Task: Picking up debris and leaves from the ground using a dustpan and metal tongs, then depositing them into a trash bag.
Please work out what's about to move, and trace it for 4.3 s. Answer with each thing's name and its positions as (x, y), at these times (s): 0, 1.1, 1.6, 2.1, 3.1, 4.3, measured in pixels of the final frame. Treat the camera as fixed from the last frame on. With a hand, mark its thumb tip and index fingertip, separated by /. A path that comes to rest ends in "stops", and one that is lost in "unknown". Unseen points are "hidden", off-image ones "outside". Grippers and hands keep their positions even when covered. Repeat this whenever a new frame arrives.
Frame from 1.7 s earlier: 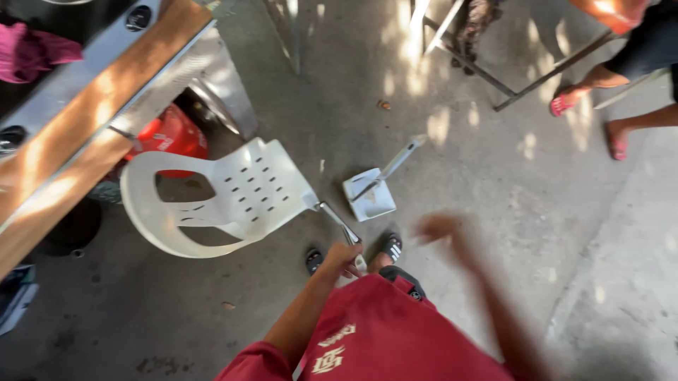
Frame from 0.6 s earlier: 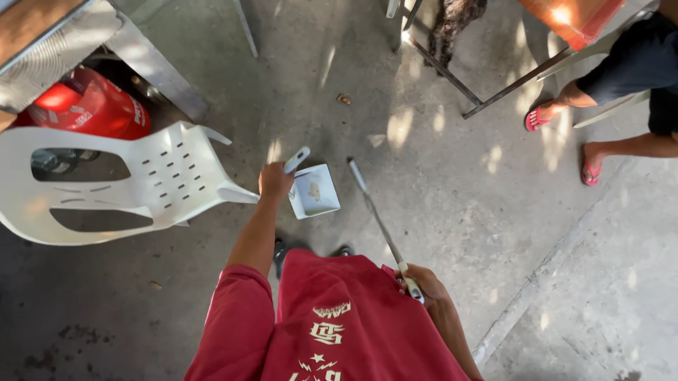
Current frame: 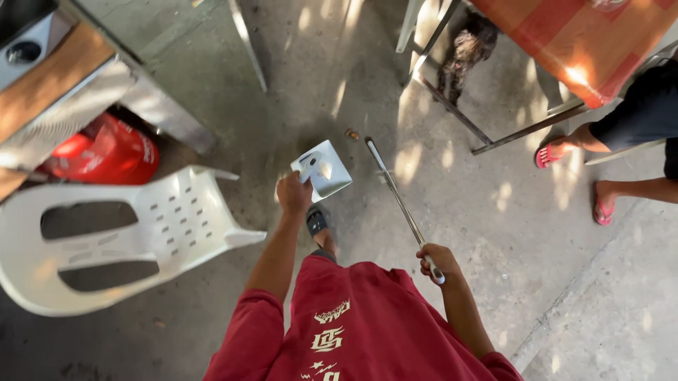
white long-handled dustpan: (320, 171) (329, 118) (328, 112) (319, 121) (282, 231) outside
small broom with metal pole and white grip: (400, 204) (376, 146) (367, 143) (391, 120) (309, 179) (98, 341)
left hand: (311, 177)/(304, 174) (314, 106)/(310, 108) (312, 104)/(308, 105) (307, 123)/(298, 122) (304, 265)/(308, 268) outside
right hand: (423, 249)/(421, 252) (409, 172)/(405, 171) (392, 171)/(394, 172) (425, 146)/(423, 146) (348, 160)/(353, 159) (143, 317)/(137, 307)

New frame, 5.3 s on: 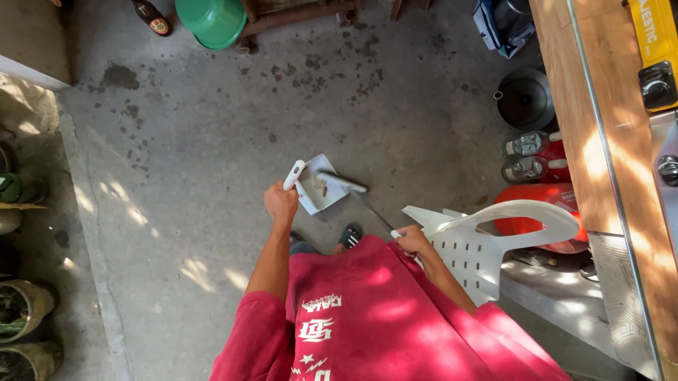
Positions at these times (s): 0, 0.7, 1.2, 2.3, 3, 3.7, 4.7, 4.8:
white long-handled dustpan: (315, 185) (283, 129) (202, 66) (196, 42) (149, 93) (150, 140) (137, 143) (136, 142)
small broom with metal pole and white grip: (367, 205) (376, 121) (313, 77) (272, 63) (218, 35) (200, 110) (196, 97) (191, 115)
left hand: (290, 185)/(287, 184) (237, 141)/(236, 144) (177, 81)/(180, 86) (179, 30)/(182, 33) (135, 131)/(138, 135) (131, 166)/(137, 171) (130, 160)/(133, 165) (130, 159)/(133, 163)
right hand: (400, 237)/(397, 231) (393, 178)/(398, 169) (328, 117)/(334, 113) (295, 92)/(293, 90) (254, 65)/(254, 63) (244, 111)/(244, 107) (224, 112)/(226, 108) (225, 112)/(226, 112)

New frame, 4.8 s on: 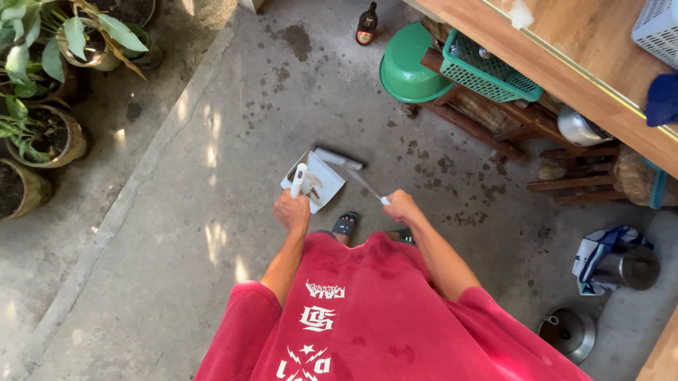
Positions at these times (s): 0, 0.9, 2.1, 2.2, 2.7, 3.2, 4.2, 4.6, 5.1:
white long-handled dustpan: (312, 182) (315, 171) (254, 87) (250, 78) (238, 74) (234, 72) (232, 74) (232, 75) (192, 55)
small broom with metal pole and white grip: (359, 179) (360, 170) (347, 60) (334, 74) (329, 54) (320, 45) (295, 86) (298, 95) (272, 23)
left hand: (297, 192)/(294, 195) (295, 191)/(292, 195) (246, 106)/(245, 110) (245, 94)/(244, 98) (222, 83)/(222, 87) (222, 82)/(222, 87) (219, 80)/(220, 85) (219, 83)/(219, 88) (176, 72)/(179, 77)
right hand: (388, 206)/(385, 200) (419, 183)/(413, 180) (365, 89)/(367, 90) (362, 98)/(364, 99) (357, 88)/(351, 84) (353, 80)/(350, 73) (337, 102)/(333, 99) (331, 108)/(329, 104) (326, 47)/(322, 41)

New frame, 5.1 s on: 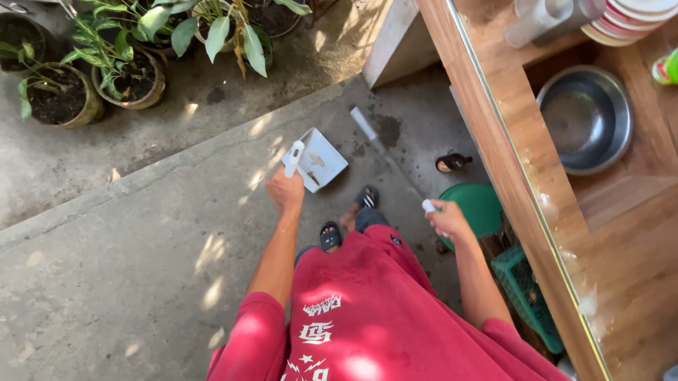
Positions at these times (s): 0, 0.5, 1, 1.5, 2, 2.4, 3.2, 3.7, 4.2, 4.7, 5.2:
white long-handled dustpan: (312, 161) (308, 117) (305, 113) (284, 140) (266, 203) (259, 230) (237, 351) (245, 367) (247, 375) outside outside
small broom with metal pole and white grip: (392, 163) (371, 137) (368, 119) (346, 109) (312, 180) (304, 187) (227, 217) (270, 311) (257, 305) (203, 319) (237, 341)
left hand: (290, 167)/(290, 172) (303, 128)/(301, 131) (296, 133)/(294, 136) (275, 165)/(275, 172) (258, 216)/(259, 221) (259, 247)/(260, 252) outside outside outside outside outside
right hand: (424, 217)/(423, 204) (397, 170)/(394, 169) (390, 151)/(388, 150) (395, 132)/(390, 124) (353, 179)/(353, 180) (354, 199)/(347, 189) (282, 212)/(281, 211) (302, 280)/(298, 277) (289, 285)/(284, 280) (240, 287)/(233, 278) (238, 318)/(237, 304)

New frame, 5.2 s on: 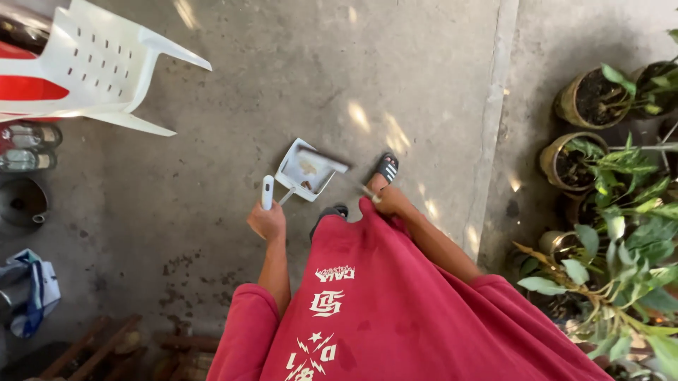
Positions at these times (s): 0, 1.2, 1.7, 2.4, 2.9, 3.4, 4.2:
white long-handled dustpan: (302, 173) (341, 84) (310, 56) (252, 55) (184, 6) outside outside
small broom with metal pole and white grip: (350, 180) (475, 101) (437, 78) (305, 49) outside outside outside
left hand: (268, 197)/(267, 205) (301, 115)/(298, 122) (284, 78)/(281, 83) (231, 74)/(229, 83) (174, 42)/(176, 49) outside outside
right hand: (373, 198)/(381, 199) (492, 154)/(493, 146) (448, 105)/(450, 106) (351, 60)/(348, 57) outside outside outside

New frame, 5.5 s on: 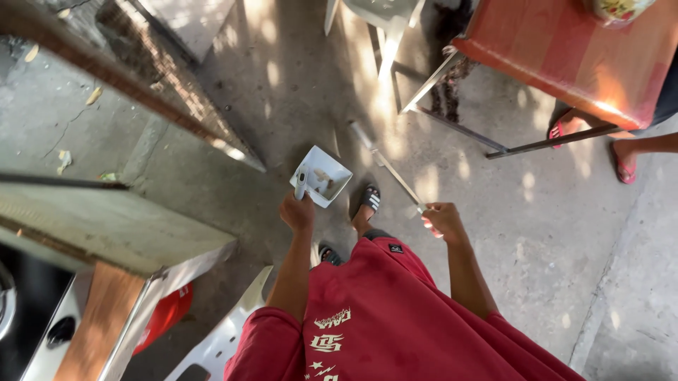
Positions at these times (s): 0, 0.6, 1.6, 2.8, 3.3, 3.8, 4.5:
white long-handled dustpan: (319, 177) (366, 122) (369, 113) (352, 108) (326, 105) (278, 97) (270, 84)
small broom with metal pole and white grip: (395, 175) (465, 139) (417, 142) (386, 151) (394, 107) (335, 67) (316, 82)
left hand: (302, 190)/(299, 197) (352, 132)/(346, 140) (363, 120)/(355, 124) (367, 117)/(361, 127) (317, 119)/(313, 128) (278, 101)/(277, 112) (266, 93)/(268, 104)
right hand: (423, 214)/(423, 208) (457, 168)/(460, 172) (429, 175)/(429, 179) (407, 182)/(410, 175) (414, 159)/(415, 156) (358, 101)/(359, 103) (349, 100)/(348, 98)

